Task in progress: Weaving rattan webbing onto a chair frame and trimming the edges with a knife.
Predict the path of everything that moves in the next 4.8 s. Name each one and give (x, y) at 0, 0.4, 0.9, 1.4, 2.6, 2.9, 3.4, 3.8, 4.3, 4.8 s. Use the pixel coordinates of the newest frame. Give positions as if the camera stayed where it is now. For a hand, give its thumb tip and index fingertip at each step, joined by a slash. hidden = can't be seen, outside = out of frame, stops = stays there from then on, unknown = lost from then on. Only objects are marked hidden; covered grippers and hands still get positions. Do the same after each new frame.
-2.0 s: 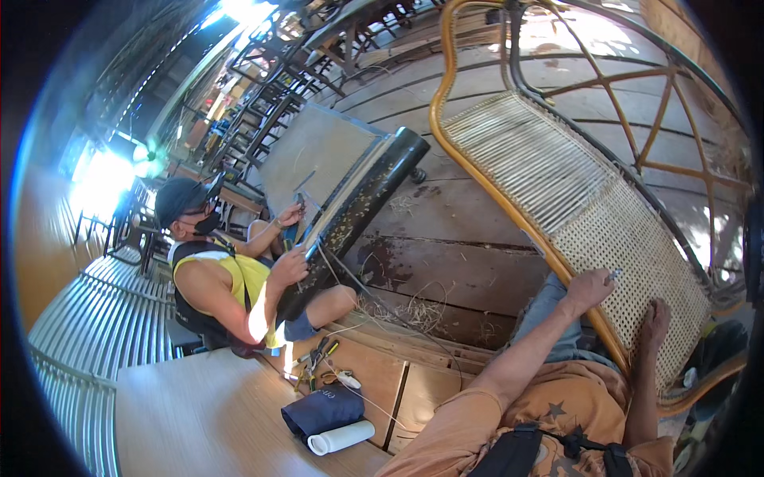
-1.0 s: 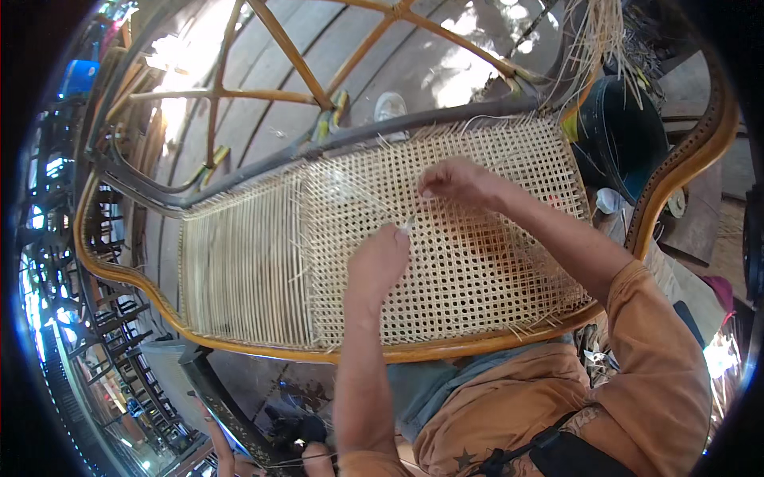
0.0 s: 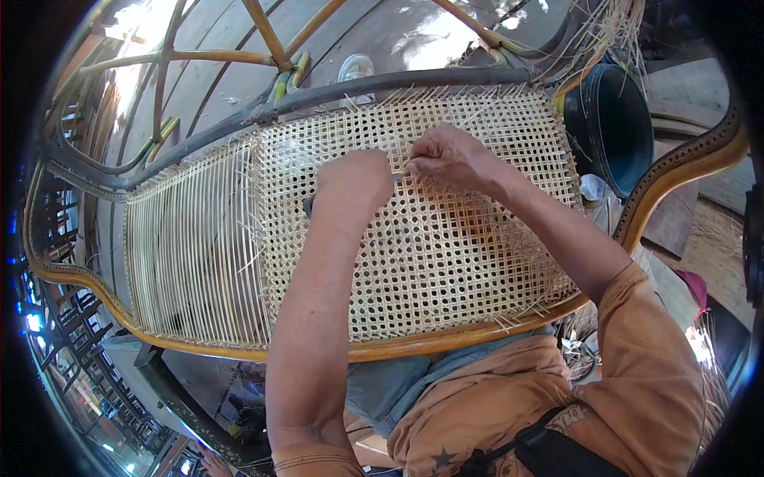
dark-handled metal knife: (352, 191) (364, 170) (363, 183) (371, 179) (382, 200) (380, 201) (286, 295) (242, 389) stops
long thin rattan strand: (407, 174) (427, 163) (421, 171) (409, 157) (437, 160) (440, 138) (383, 193) (349, 256) (344, 265) (334, 252)
left hand: (379, 181)/(368, 185) (387, 182)/(384, 182) (399, 178)/(375, 181) (378, 183)/(351, 193) (407, 174)/(405, 187) (403, 180)/(399, 191) (294, 294)/(279, 304) (248, 383)/(245, 386) (250, 379)/(247, 385) (247, 377)/(242, 390)
right hand: (419, 173)/(422, 172) (439, 167)/(438, 163) (417, 165)/(423, 162) (418, 146)/(424, 152) (454, 145)/(470, 143) (455, 137)/(474, 135) (445, 130)/(443, 119) (462, 147)/(452, 140) (456, 156)/(460, 154) (424, 141)/(432, 143)

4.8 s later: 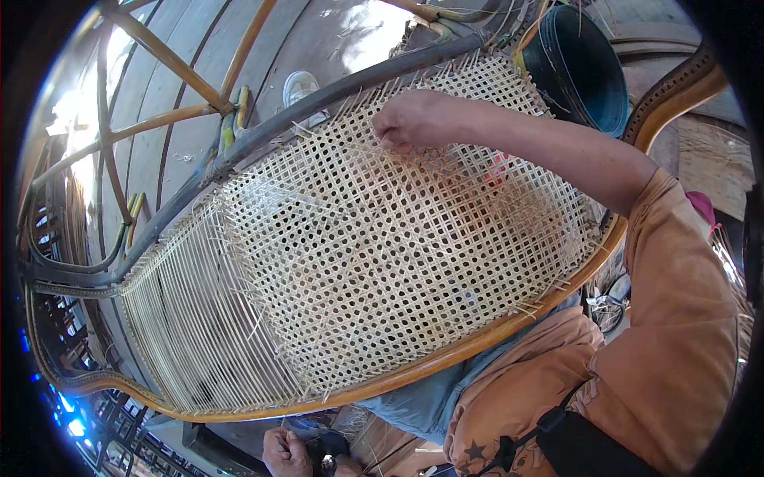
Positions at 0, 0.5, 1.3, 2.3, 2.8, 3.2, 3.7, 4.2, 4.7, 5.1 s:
dark-handled metal knife: (285, 445) (285, 440) (286, 427) (345, 183) (332, 222) (327, 230) (347, 239) (319, 244) (331, 241) (308, 273)
long thin rattan strand: (334, 292) (337, 296) (410, 163) (397, 179) (397, 189) (387, 193) (371, 204) (387, 200) (386, 202) (361, 228)
left hand: (292, 433)/(292, 446) (302, 456)/(299, 459) (296, 424)/(292, 408) (362, 185)/(348, 193) (359, 205)/(355, 209) (359, 205)/(340, 220) (347, 239)/(323, 249) (351, 220)/(338, 228) (369, 220)/(351, 225) (331, 249)/(317, 261)
right hand: (390, 144)/(400, 144) (407, 147)/(419, 140) (429, 96)/(442, 120) (409, 181)/(414, 180) (409, 182)/(418, 187) (402, 183)/(404, 185) (371, 199)/(371, 197) (392, 199)/(409, 196) (402, 200)/(405, 198) (368, 225)/(374, 217)

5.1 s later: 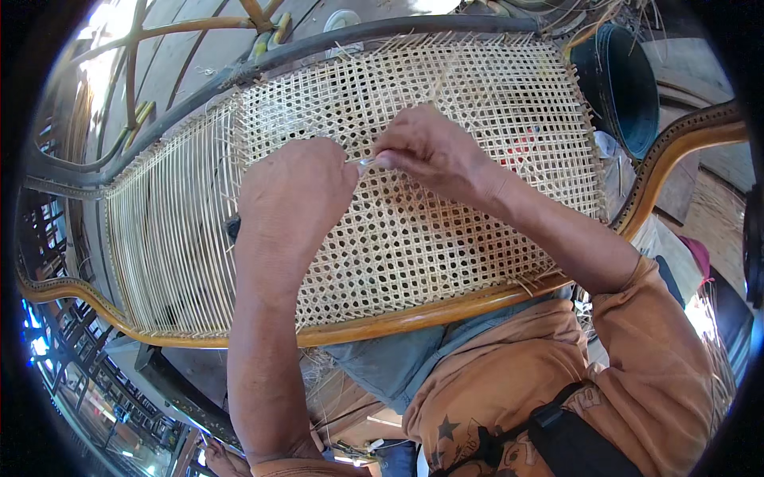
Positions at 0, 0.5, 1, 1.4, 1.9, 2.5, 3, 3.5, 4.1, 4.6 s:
dark-handled metal knife: (308, 191) (333, 178) (308, 194) (292, 236) (318, 193) (332, 204) (304, 199) (336, 197) (353, 201) (355, 203)
long thin rattan strand: (375, 159) (409, 154) (385, 155) (388, 155) (397, 163) (398, 164) (388, 166) (430, 125) (408, 138) (417, 145)
left hand: (340, 170)/(320, 182) (374, 165)/(359, 168) (355, 171)/(329, 176) (334, 201)/(311, 217) (354, 175)/(342, 181) (364, 182)/(359, 185) (351, 174)/(327, 183) (342, 198)/(331, 211) (373, 172)/(380, 176) (383, 170)/(380, 185)
right hand: (383, 157)/(391, 152) (413, 149)/(420, 154) (400, 153)/(402, 146) (409, 131)/(406, 133) (398, 162)/(407, 161) (405, 158)/(410, 158) (393, 161)/(402, 154) (457, 109)/(456, 99) (432, 140)/(439, 135) (450, 123)/(460, 130)

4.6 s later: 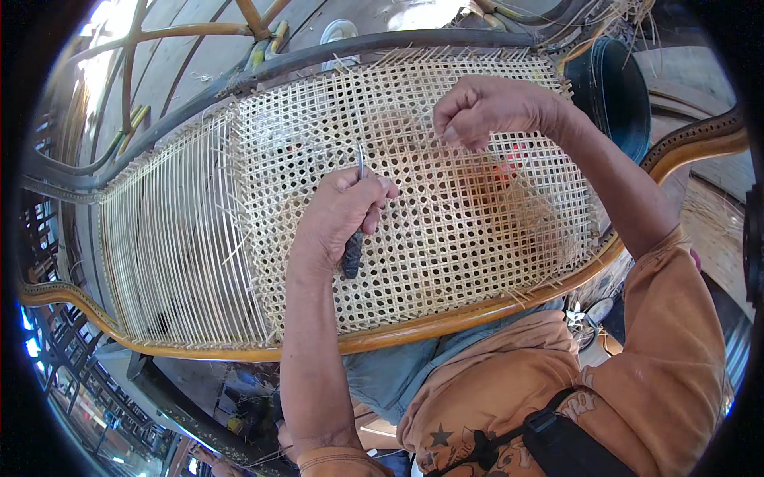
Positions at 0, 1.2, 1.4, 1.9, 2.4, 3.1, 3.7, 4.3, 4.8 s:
dark-handled metal knife: (357, 215) (256, 379) (246, 406) (235, 398) (222, 388) (346, 180) (312, 214) (254, 256) (310, 222)
long thin rattan strand: (420, 159) (339, 234) (330, 256) (324, 275) (409, 183) (385, 181) (394, 189) (359, 180) (379, 201)
left hand: (385, 183)/(382, 198) (265, 375)/(262, 374) (252, 401)/(253, 405) (255, 429)/(256, 432) (226, 377)/(227, 355) (370, 177)/(362, 191) (347, 202)/(337, 203) (321, 227)/(291, 240) (349, 209)/(336, 209)
right hand: (453, 138)/(463, 145) (419, 130)/(430, 122) (421, 141)/(415, 135) (416, 138)/(417, 133) (439, 92)/(451, 139) (401, 183)/(399, 177) (413, 183)/(417, 190) (382, 177)/(388, 172) (392, 194)/(396, 197)

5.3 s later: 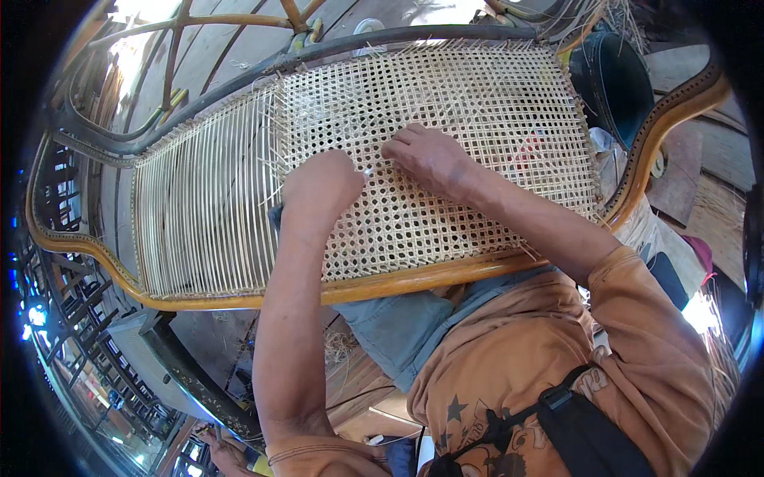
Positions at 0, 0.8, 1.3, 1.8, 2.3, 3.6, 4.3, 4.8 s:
dark-handled metal knife: (320, 194) (362, 181) (360, 181) (340, 209) (325, 199) (321, 202) (328, 187) (319, 193)
long thin rattan strand: (382, 165) (393, 163) (417, 170) (386, 162) (388, 169) (390, 182) (389, 176) (383, 177)
left hand: (355, 177)/(342, 180) (369, 188)/(360, 204) (378, 178)/(362, 206) (348, 208)/(336, 232) (356, 176)/(341, 184) (353, 190)/(346, 189) (362, 186)/(354, 183) (354, 185)/(341, 185)
right hand: (401, 166)/(393, 156) (427, 150)/(426, 138) (449, 163)/(468, 163) (407, 105)/(407, 90) (397, 170)/(403, 164) (394, 172)/(404, 177) (397, 178)/(399, 176) (400, 176)/(388, 169)

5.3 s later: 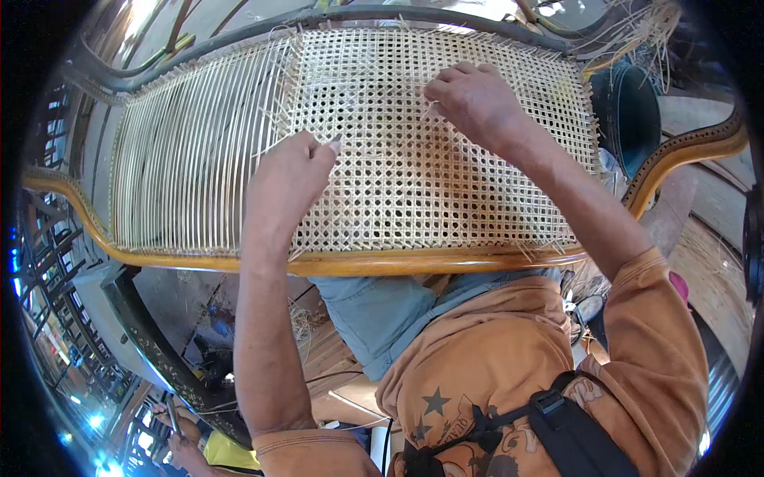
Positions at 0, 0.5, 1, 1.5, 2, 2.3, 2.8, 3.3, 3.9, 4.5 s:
dark-handled metal knife: (328, 145) (367, 167) (368, 157) (346, 164) (236, 226) (323, 186) (319, 167) (316, 158) hidden hidden
long thin rattan strand: (426, 113) (442, 119) (436, 113) (436, 114) (437, 116) (438, 113) (431, 115) (429, 115) (351, 182) (332, 220)
left hand: (336, 148)/(315, 168) (364, 172)/(351, 183) (380, 164)/(369, 176) (352, 172)/(334, 187) (263, 212)/(253, 218) (354, 163)/(333, 175) (367, 155)/(347, 159) (388, 157)/(353, 160) (278, 254)/(253, 273) (237, 323)/(228, 344)
right hand: (432, 98)/(434, 94) (448, 112)/(468, 120) (443, 108)/(466, 116) (455, 102)/(478, 110) (451, 108)/(474, 113) (451, 99)/(462, 109) (451, 98)/(459, 108) (457, 103)/(461, 101) (417, 120)/(420, 115) (413, 129)/(413, 122)

